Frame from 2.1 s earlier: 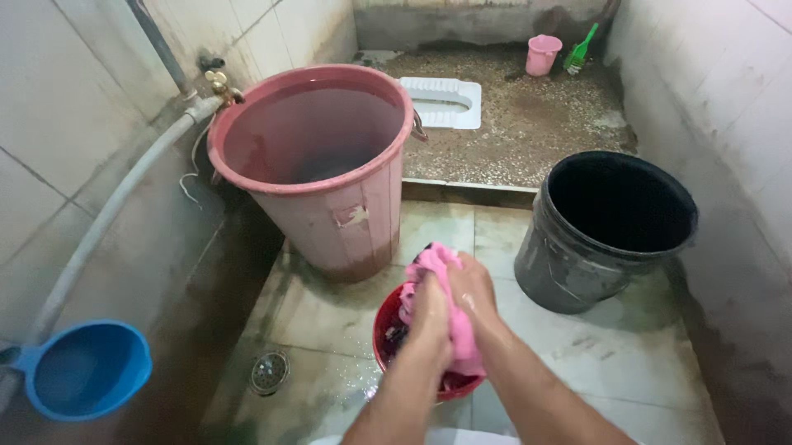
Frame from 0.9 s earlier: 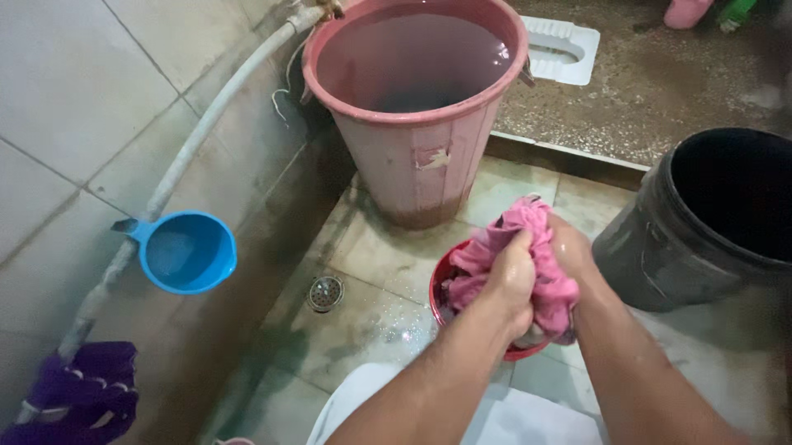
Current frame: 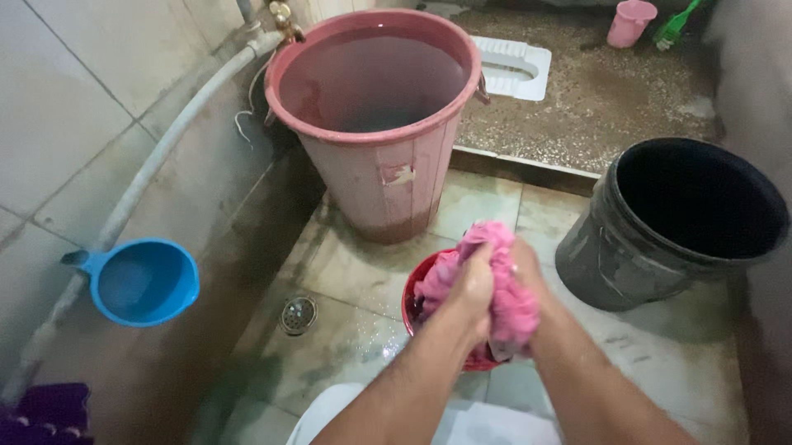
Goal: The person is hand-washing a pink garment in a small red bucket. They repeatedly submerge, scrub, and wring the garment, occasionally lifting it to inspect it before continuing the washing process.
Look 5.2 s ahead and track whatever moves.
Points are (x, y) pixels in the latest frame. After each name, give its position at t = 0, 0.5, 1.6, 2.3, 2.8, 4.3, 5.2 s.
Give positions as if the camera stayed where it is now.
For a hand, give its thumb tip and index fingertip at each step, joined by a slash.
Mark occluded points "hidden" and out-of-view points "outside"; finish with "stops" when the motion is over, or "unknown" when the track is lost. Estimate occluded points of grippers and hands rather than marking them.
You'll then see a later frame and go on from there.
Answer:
pink patterned garment: (495, 284) (482, 292) (463, 279) (484, 278) (477, 283) (501, 303) (521, 259)
left hand: (488, 243)/(511, 253) (472, 234)/(496, 244) (445, 215)/(481, 226) (449, 223)/(475, 223) (440, 223)/(472, 230) (484, 226)/(501, 244) (447, 225)/(457, 228)
right hand: (485, 239)/(468, 239) (483, 245)/(472, 245) (473, 254)/(454, 248) (529, 213)/(498, 212) (487, 227)/(478, 240) (502, 289)/(497, 267) (592, 235)/(590, 211)

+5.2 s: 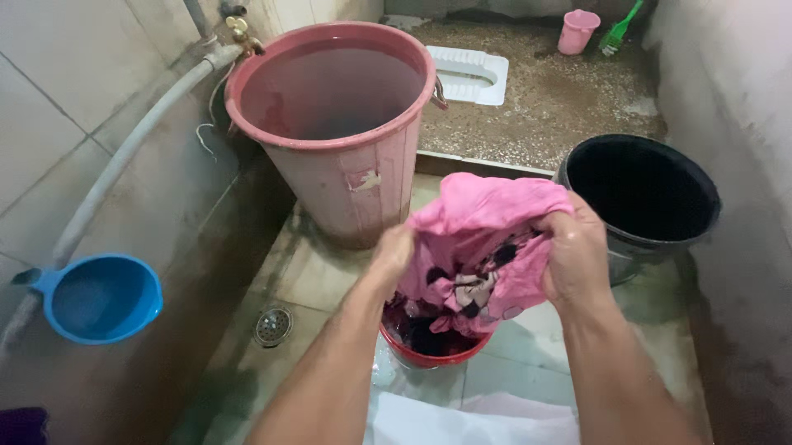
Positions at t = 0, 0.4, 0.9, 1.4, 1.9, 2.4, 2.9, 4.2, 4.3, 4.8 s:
pink patterned garment: (480, 250) (476, 252) (484, 279) (460, 267) (461, 278) (477, 288) (454, 281) (484, 283) (466, 280) (457, 278)
left hand: (412, 223)/(423, 225) (433, 202)/(442, 194) (448, 282)/(446, 258) (387, 207)/(410, 201) (430, 223)/(453, 236) (457, 229)/(476, 242) (396, 201)/(419, 225) (472, 229)/(487, 263) (448, 218)/(465, 244) (425, 212)/(445, 235)
right hand: (538, 221)/(533, 199) (510, 242)/(525, 209) (505, 226)/(494, 218) (513, 233)/(508, 226) (466, 221)/(464, 241) (484, 217)/(467, 233) (416, 262)/(424, 275) (486, 210)/(476, 230) (461, 216)/(452, 234) (446, 236)/(432, 239)

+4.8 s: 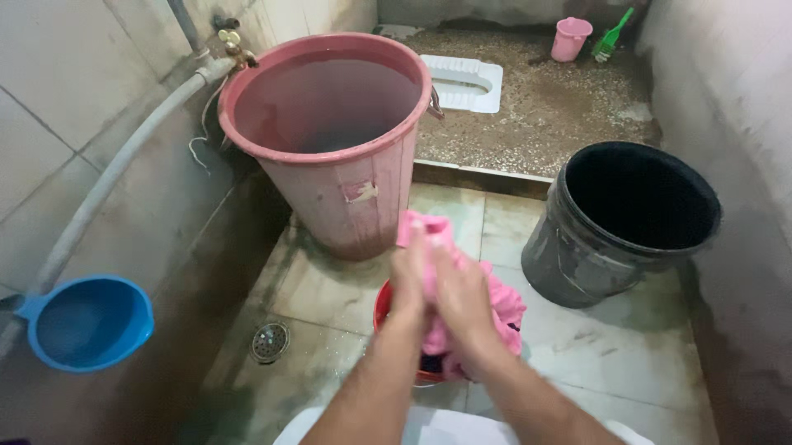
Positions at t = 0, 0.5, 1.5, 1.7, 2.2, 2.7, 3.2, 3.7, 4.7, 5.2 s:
pink patterned garment: (455, 294) (463, 297) (452, 288) (474, 306) (480, 313) (452, 309) (440, 292) (446, 293) (450, 259) (470, 298)
left hand: (421, 225)/(442, 249) (395, 223)/(425, 245) (407, 223)/(429, 238) (456, 250)/(472, 272) (466, 248)/(481, 273) (435, 231)/(438, 257) (418, 217)/(433, 242) (416, 217)/(435, 232) (392, 169)/(405, 164) (449, 247)/(446, 231)
right hand: (443, 251)/(429, 254) (430, 264)/(417, 274) (437, 261)/(428, 279) (466, 231)/(462, 238) (481, 224)/(473, 238) (451, 244)/(440, 261) (445, 252)/(432, 266) (454, 242)/(442, 258) (506, 216)/(515, 213) (471, 255)/(465, 245)

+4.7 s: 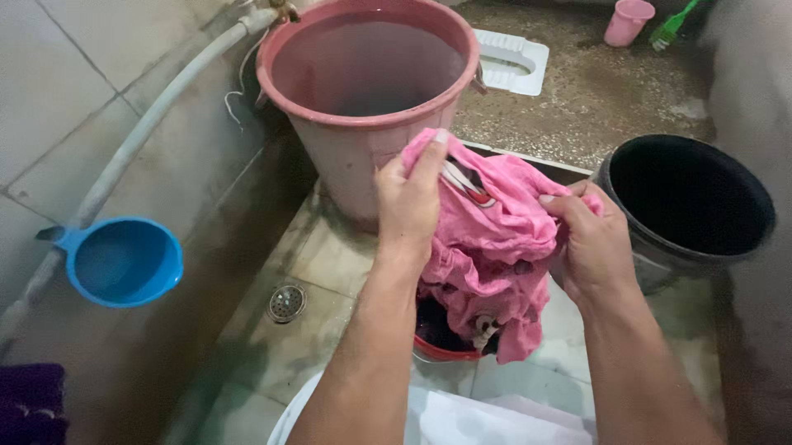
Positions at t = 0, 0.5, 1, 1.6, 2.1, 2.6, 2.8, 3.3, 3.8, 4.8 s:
pink patterned garment: (485, 241) (497, 285) (509, 263) (481, 274) (479, 292) (479, 293) (496, 294) (490, 294) (483, 293) (500, 290)
left hand: (438, 141)/(451, 137) (482, 230)/(479, 213) (450, 251)/(457, 259) (422, 184)/(445, 195) (436, 200)/(449, 223) (427, 197)/(440, 219) (477, 219)/(486, 240) (468, 212)/(474, 232) (440, 193)/(448, 219) (489, 225)/(493, 240)
right hand: (548, 203)/(558, 201) (504, 241)/(498, 230) (553, 205)/(547, 186) (532, 230)/(506, 211) (475, 237)/(466, 254) (467, 239)/(457, 249) (488, 213)/(487, 221) (499, 218)/(482, 229) (474, 234)/(454, 244) (502, 221)/(495, 226)

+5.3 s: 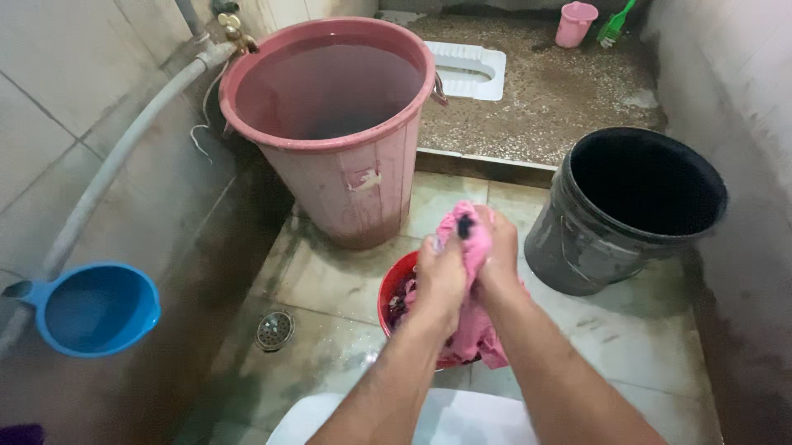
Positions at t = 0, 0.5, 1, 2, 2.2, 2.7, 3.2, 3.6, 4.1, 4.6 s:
pink patterned garment: (471, 287) (470, 281) (456, 299) (475, 295) (455, 295) (452, 294) (454, 301) (461, 290) (468, 288) (463, 298)
left hand: (454, 233)/(447, 233) (442, 229)/(446, 218) (420, 219)/(435, 225) (460, 227)/(467, 242) (418, 207)/(418, 215) (433, 216)/(448, 224) (411, 209)/(419, 220) (438, 210)/(432, 214) (438, 203)/(432, 210) (442, 194)/(450, 217)
right hand: (477, 213)/(469, 225) (489, 197)/(482, 208) (429, 227)/(425, 247) (471, 218)/(465, 225) (438, 247)/(426, 255) (437, 230)/(442, 238) (441, 243)/(437, 256) (473, 235)/(480, 237) outside (457, 284)/(472, 237)

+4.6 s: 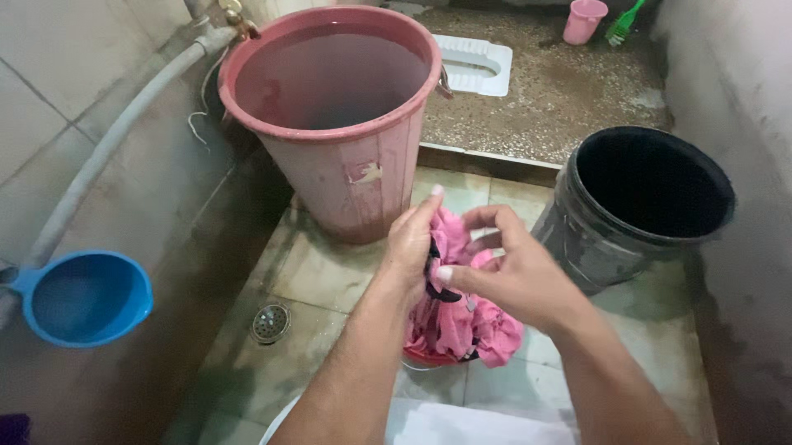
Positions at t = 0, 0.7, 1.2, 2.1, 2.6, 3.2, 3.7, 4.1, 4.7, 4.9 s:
pink patterned garment: (455, 294) (464, 278) (443, 264) (464, 272) (447, 247) (452, 290) (467, 288) (475, 287) (440, 287) (464, 282)
left hand: (435, 188)/(443, 212) (437, 313)/(437, 285) (356, 182)/(371, 183) (406, 226)/(423, 227) (341, 140)/(365, 133) (440, 220)/(459, 230) (448, 227)/(465, 241) (456, 234)/(477, 262) (416, 211)/(427, 215) (440, 226)/(458, 240)
right hand: (449, 281)/(465, 233) (493, 215)/(491, 216) (515, 228)/(515, 231) (540, 203)/(529, 191) (513, 208)/(499, 193) (464, 213)/(460, 227) (481, 204)/(472, 225) (483, 199)/(472, 218) (443, 228)/(435, 243) (477, 198)/(468, 215)

